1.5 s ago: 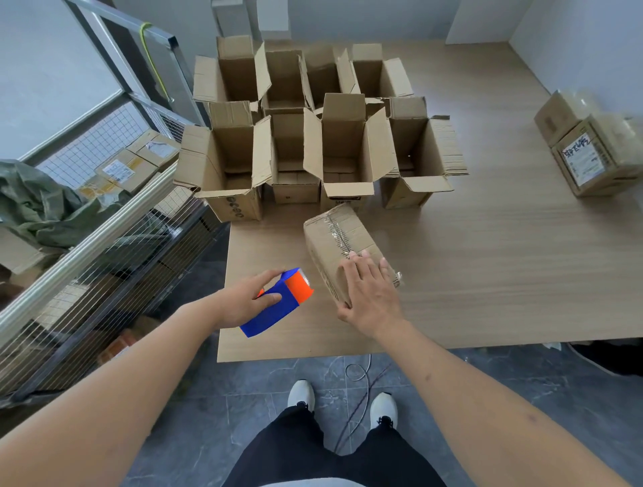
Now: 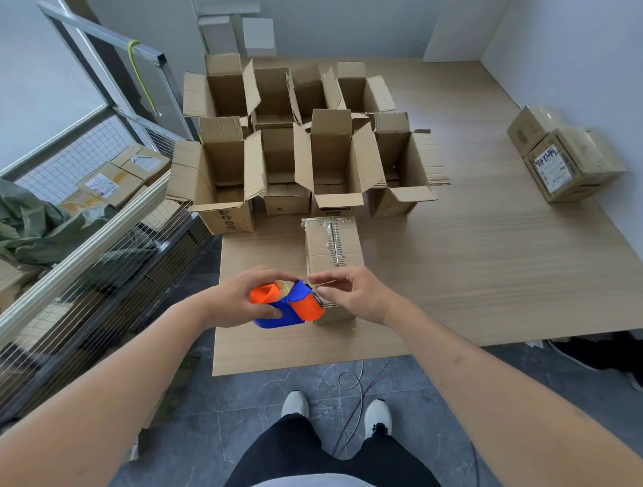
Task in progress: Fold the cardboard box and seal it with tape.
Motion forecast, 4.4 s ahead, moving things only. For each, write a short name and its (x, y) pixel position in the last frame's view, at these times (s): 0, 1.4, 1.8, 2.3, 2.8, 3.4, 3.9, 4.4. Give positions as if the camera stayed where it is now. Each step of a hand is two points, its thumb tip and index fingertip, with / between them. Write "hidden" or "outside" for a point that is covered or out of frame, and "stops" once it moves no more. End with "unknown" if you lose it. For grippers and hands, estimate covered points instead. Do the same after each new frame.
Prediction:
blue and orange tape dispenser: (287, 304) (291, 316) (290, 312) (274, 317) (272, 318) (275, 321) (279, 324) (269, 314)
left hand: (281, 313)/(299, 278) (293, 302)/(313, 284) (295, 299)/(315, 283) (268, 309)/(288, 286) (268, 309)/(289, 289) (277, 307)/(295, 294) (282, 305)/(295, 297) (270, 305)/(276, 280)
right hand: (321, 290)/(310, 279) (370, 294)/(371, 294) (363, 280)/(368, 253) (337, 299)/(325, 277) (336, 303)/(323, 278) (334, 304)/(322, 276) (330, 304)/(320, 276) (313, 307)/(318, 282)

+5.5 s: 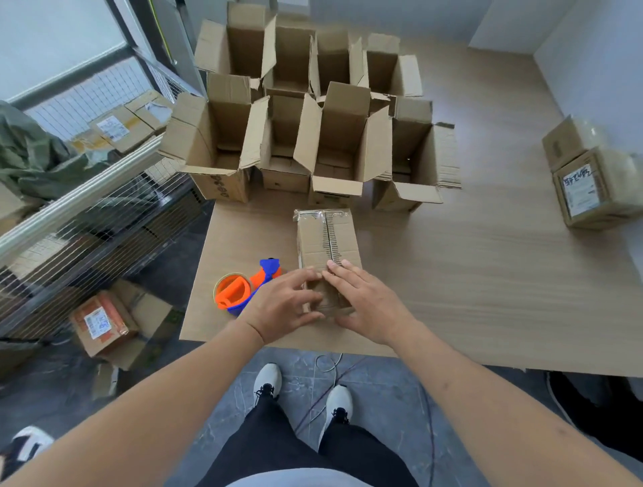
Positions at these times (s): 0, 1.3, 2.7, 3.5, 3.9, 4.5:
cardboard box with round logo: (329, 256) (356, 269) (356, 275) (360, 275) (362, 271) (354, 268)
left hand: (319, 314)/(314, 303) (346, 335)/(357, 301) (344, 321)/(345, 277) (334, 340)/(337, 293) (341, 324)/(342, 298) (323, 312)/(336, 300)
right hand: (332, 315)/(327, 267) (376, 300)/(403, 276) (399, 286)/(379, 247) (345, 325)/(352, 288) (345, 333)/(352, 286) (363, 322)/(354, 265)

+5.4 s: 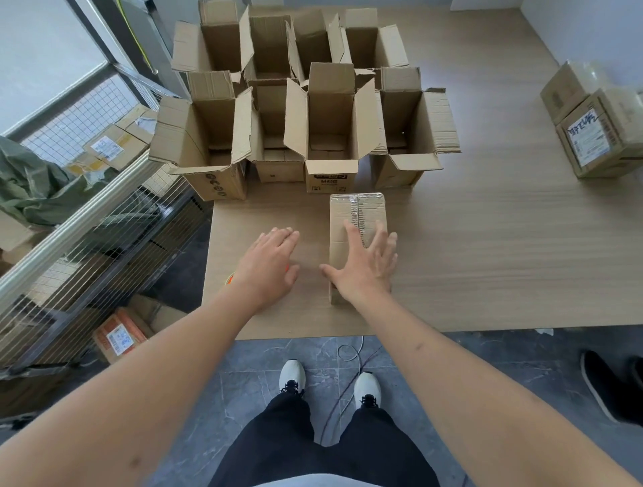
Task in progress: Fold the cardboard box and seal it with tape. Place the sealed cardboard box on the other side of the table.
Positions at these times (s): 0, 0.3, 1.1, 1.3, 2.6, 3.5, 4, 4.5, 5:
cardboard box with round logo: (359, 246) (361, 245) (415, 175) (468, 166) outside (606, 209) (640, 201) stops
left hand: (298, 263)/(296, 226) (292, 239)/(290, 200) (339, 124)/(339, 65) (411, 104)/(409, 46) outside outside outside outside (503, 190)/(475, 164)
right hand: (320, 266)/(349, 223) (322, 259)/(353, 217) (373, 164)/(443, 107) (454, 156)/(530, 91) outside outside outside outside (542, 179)/(527, 164)

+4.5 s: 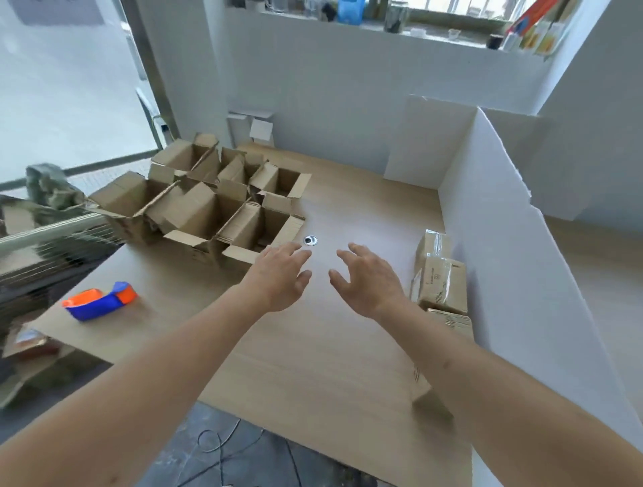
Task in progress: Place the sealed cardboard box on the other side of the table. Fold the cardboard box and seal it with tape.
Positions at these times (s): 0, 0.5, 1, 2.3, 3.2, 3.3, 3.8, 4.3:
cardboard box with creased flaps: (261, 231) (261, 231) (261, 231) (212, 291) (191, 292) (186, 291) (187, 290) (173, 297)
left hand: (308, 269)/(307, 252) (183, 262)/(190, 246) (192, 254)/(200, 241) (145, 277)/(145, 277) (146, 283)/(154, 283) (142, 282)/(154, 281) (129, 301)/(151, 286) (141, 289)/(140, 256)
right hand: (333, 270)/(341, 253) (211, 265)/(227, 258) (212, 261)/(227, 256) (150, 287)/(161, 286) (195, 303)/(210, 274) (183, 296)/(193, 266) (197, 298)/(210, 260) (167, 267)/(185, 271)

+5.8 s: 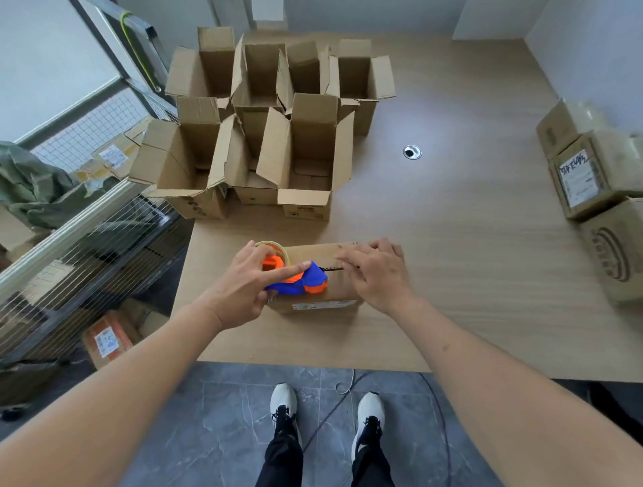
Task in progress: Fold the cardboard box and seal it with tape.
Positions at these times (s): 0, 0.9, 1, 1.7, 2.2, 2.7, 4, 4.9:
blue and orange tape dispenser: (290, 272) (292, 274) (293, 274) (293, 273) (294, 272) (292, 269) (295, 269) (266, 280)
cardboard box with creased flaps: (321, 278) (316, 279) (317, 278) (317, 277) (317, 276) (319, 276) (322, 276) (307, 278)
left hand: (267, 287)/(302, 258) (265, 290)/(306, 258) (264, 290)/(306, 260) (268, 289)/(303, 258) (290, 286)/(307, 254) (283, 280)/(303, 250) (288, 282)/(310, 249) (274, 267)/(294, 251)
right hand: (347, 264)/(340, 258) (323, 273)/(311, 267) (325, 274)/(314, 267) (329, 259)/(320, 260) (323, 265)/(324, 263) (336, 260)/(334, 261) (362, 265)/(363, 249) (348, 254)/(345, 234)

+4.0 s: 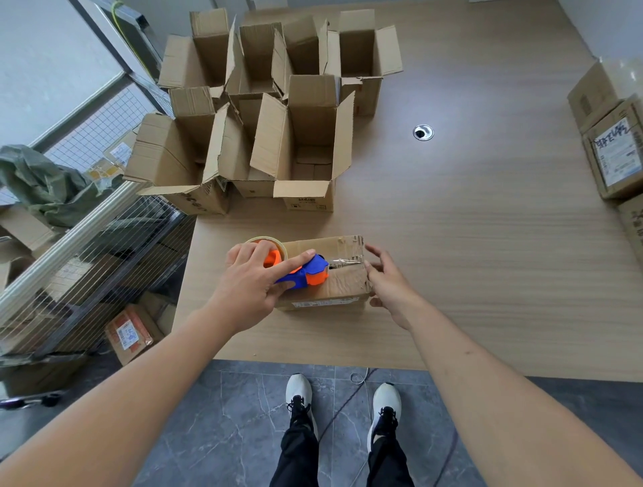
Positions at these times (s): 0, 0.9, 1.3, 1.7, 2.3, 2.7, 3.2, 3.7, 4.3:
blue and orange tape dispenser: (290, 267) (260, 279) (208, 284) (235, 292) (246, 304) (233, 311) (221, 298) (243, 313) (248, 326)
cardboard box with creased flaps: (323, 272) (306, 275) (304, 274) (325, 274) (331, 273) (332, 272) (334, 282) (337, 287) (323, 281)
left hand: (284, 280)/(306, 245) (268, 266)/(289, 248) (214, 277)/(232, 263) (240, 283)/(257, 267) (250, 294)/(262, 283) (236, 300)/(249, 291) (219, 292)/(236, 269) (239, 319)/(246, 274) (241, 343)/(255, 294)
right hand: (365, 260)/(366, 242) (349, 248)/(345, 226) (347, 248)/(344, 228) (306, 256)/(321, 229) (277, 272)/(308, 235) (276, 277)/(309, 237) (296, 326)/(299, 272) (325, 355)/(300, 282) (318, 318)/(310, 276)

